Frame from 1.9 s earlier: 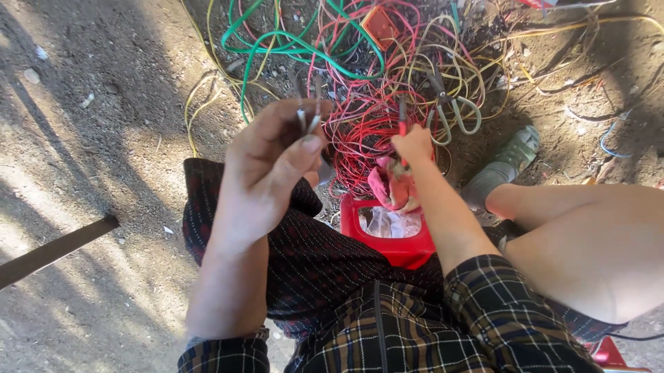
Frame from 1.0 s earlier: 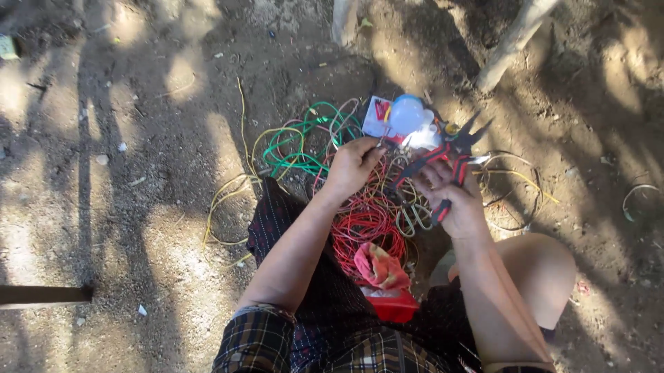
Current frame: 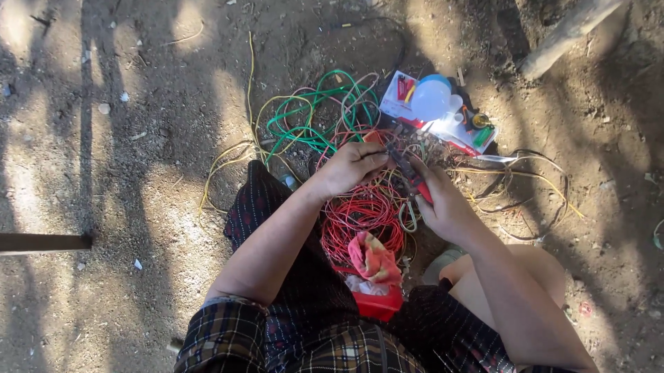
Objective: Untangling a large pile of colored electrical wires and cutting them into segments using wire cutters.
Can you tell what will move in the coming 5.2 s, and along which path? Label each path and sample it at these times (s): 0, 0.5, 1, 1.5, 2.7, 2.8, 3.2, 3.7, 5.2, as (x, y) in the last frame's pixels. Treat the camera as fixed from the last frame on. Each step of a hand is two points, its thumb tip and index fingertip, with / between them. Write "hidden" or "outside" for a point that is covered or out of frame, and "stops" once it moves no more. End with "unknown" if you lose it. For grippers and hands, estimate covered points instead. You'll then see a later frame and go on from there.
red-handled wire cutters: (410, 174) (411, 184) (412, 184) (404, 188) (408, 189) (408, 189) (409, 191) (406, 194) (411, 190)
left hand: (383, 157)/(391, 163) (387, 167)/(393, 173) (385, 169)/(391, 175) (380, 170)/(384, 172) (387, 169)/(393, 170) (386, 170)/(392, 171) (382, 175)/(388, 178) (378, 181)/(381, 191) (383, 177)/(387, 170)
right hand: (417, 198)/(412, 162) (411, 209)/(412, 190) (418, 205)/(417, 174) (402, 212)/(405, 187) (403, 216)/(404, 194) (404, 215)/(407, 192) (402, 217)/(402, 201) (403, 217)/(401, 193) (408, 216)/(412, 188)

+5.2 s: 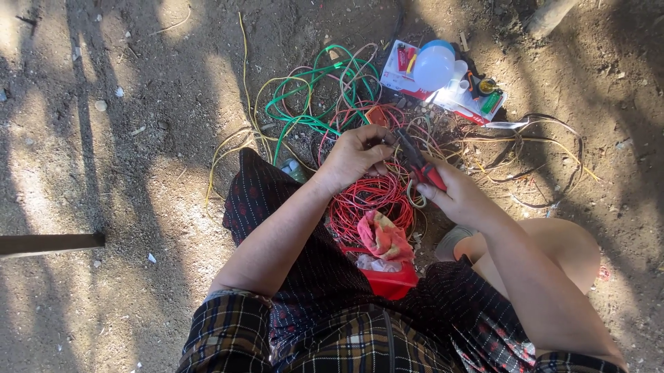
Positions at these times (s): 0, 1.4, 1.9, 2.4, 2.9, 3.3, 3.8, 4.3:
right hand: (418, 190)/(419, 161) (410, 189)/(411, 176) (414, 192)/(415, 162) (420, 187)/(422, 156) (426, 182)/(425, 150) (431, 178)/(430, 148) (424, 190)/(429, 158) (423, 187)/(426, 160)

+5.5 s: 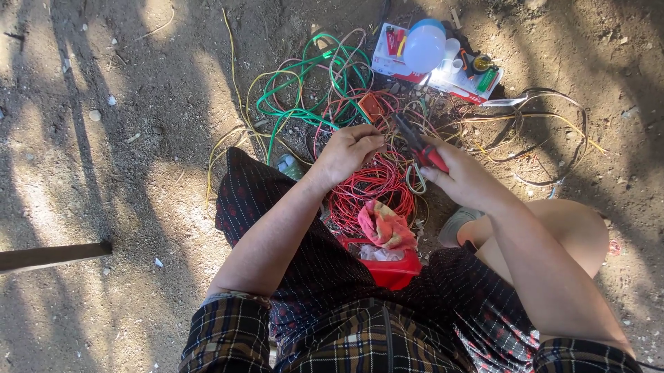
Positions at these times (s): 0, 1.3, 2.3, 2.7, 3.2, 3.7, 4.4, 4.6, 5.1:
red-handled wire cutters: (420, 145) (420, 141) (412, 147) (412, 146) (409, 149) stops
left hand: (377, 138)/(384, 145) (373, 133)/(375, 131) (378, 137)/(372, 138) (379, 137)/(372, 140) (379, 139)/(373, 141) (378, 138)/(372, 141) (378, 134)/(377, 137) (376, 129)/(379, 132) (373, 133)/(380, 141)
right hand: (421, 173)/(423, 147) (421, 172)/(423, 144) (414, 175)/(415, 142) (415, 176)/(417, 150) (411, 180)/(414, 152) (411, 182)/(416, 167) (407, 181)/(409, 155) (408, 179)/(409, 151) (413, 180)/(409, 150)

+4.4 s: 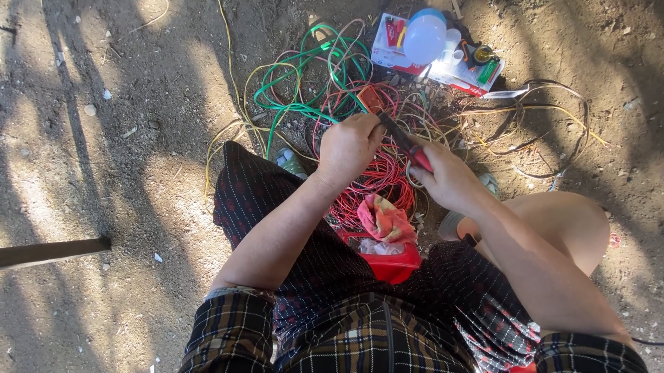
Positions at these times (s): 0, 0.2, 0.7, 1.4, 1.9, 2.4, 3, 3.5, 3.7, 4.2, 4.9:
red-handled wire cutters: (406, 143) (407, 140) (408, 145) (422, 137) (405, 147) (404, 145) (413, 138) (404, 144) (404, 142) (403, 137) (406, 146)
left hand: (378, 127)/(377, 130) (375, 122)/(379, 125) (372, 125)/(380, 133) (370, 135)/(372, 148) (370, 134)/(375, 145) (378, 134)/(381, 143) (372, 119)/(375, 116) (374, 124)/(374, 121) (374, 129)/(374, 126) stops
right hand: (407, 175)/(410, 148) (409, 173)/(409, 144) (413, 174)/(409, 143) (424, 163)/(422, 141) (411, 176)/(405, 145) (408, 174)/(406, 143) (411, 169)/(411, 145) (406, 172)/(408, 146) (409, 168)/(407, 137) (429, 156)/(419, 127) (410, 170)/(412, 142)

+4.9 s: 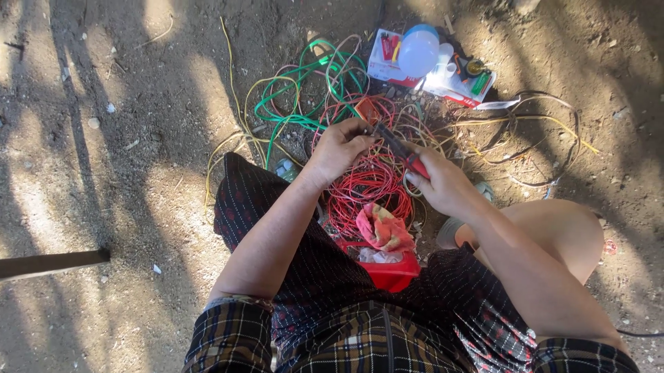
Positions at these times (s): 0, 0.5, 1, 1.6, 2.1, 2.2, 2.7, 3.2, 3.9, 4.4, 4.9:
left hand: (370, 138)/(374, 135) (375, 133)/(375, 138) (377, 137)/(374, 145) (378, 134)/(377, 142) (380, 142)/(382, 137) (380, 143)/(384, 138) (380, 146)/(385, 139) (382, 148)/(385, 142) (376, 146)/(383, 140) stops
right hand: (407, 176)/(409, 149) (409, 180)/(411, 151) (419, 163)/(415, 135) (412, 182)/(412, 159) (408, 179)/(408, 153) (408, 178)/(408, 151) (436, 163)/(422, 133) (413, 179)/(414, 156) (419, 168)/(416, 142) (408, 179)/(410, 154) (407, 178)/(408, 151)

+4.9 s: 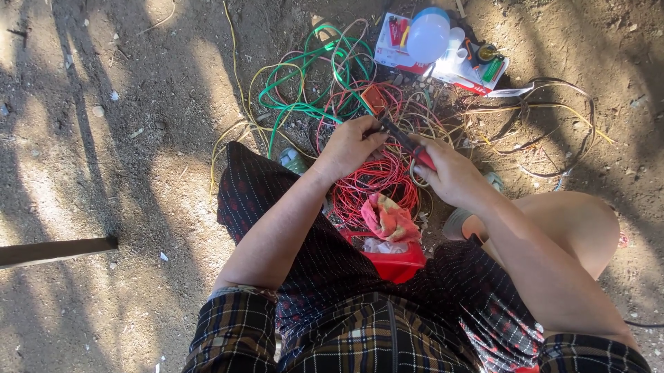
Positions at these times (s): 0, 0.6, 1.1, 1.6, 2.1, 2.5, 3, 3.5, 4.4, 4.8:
red-handled wire cutters: (410, 145) (411, 145) (406, 140) (408, 144) (408, 142) (406, 141) (407, 142) (418, 133) (408, 140) (409, 142)
right hand: (414, 170)/(415, 142) (417, 170)/(417, 143) (431, 155)/(419, 131) (421, 162)/(415, 134) (424, 158)/(419, 134) (420, 159)/(418, 132) (412, 168)/(414, 139) (418, 165)/(420, 137) (427, 161)/(417, 132) (419, 164)/(416, 134)

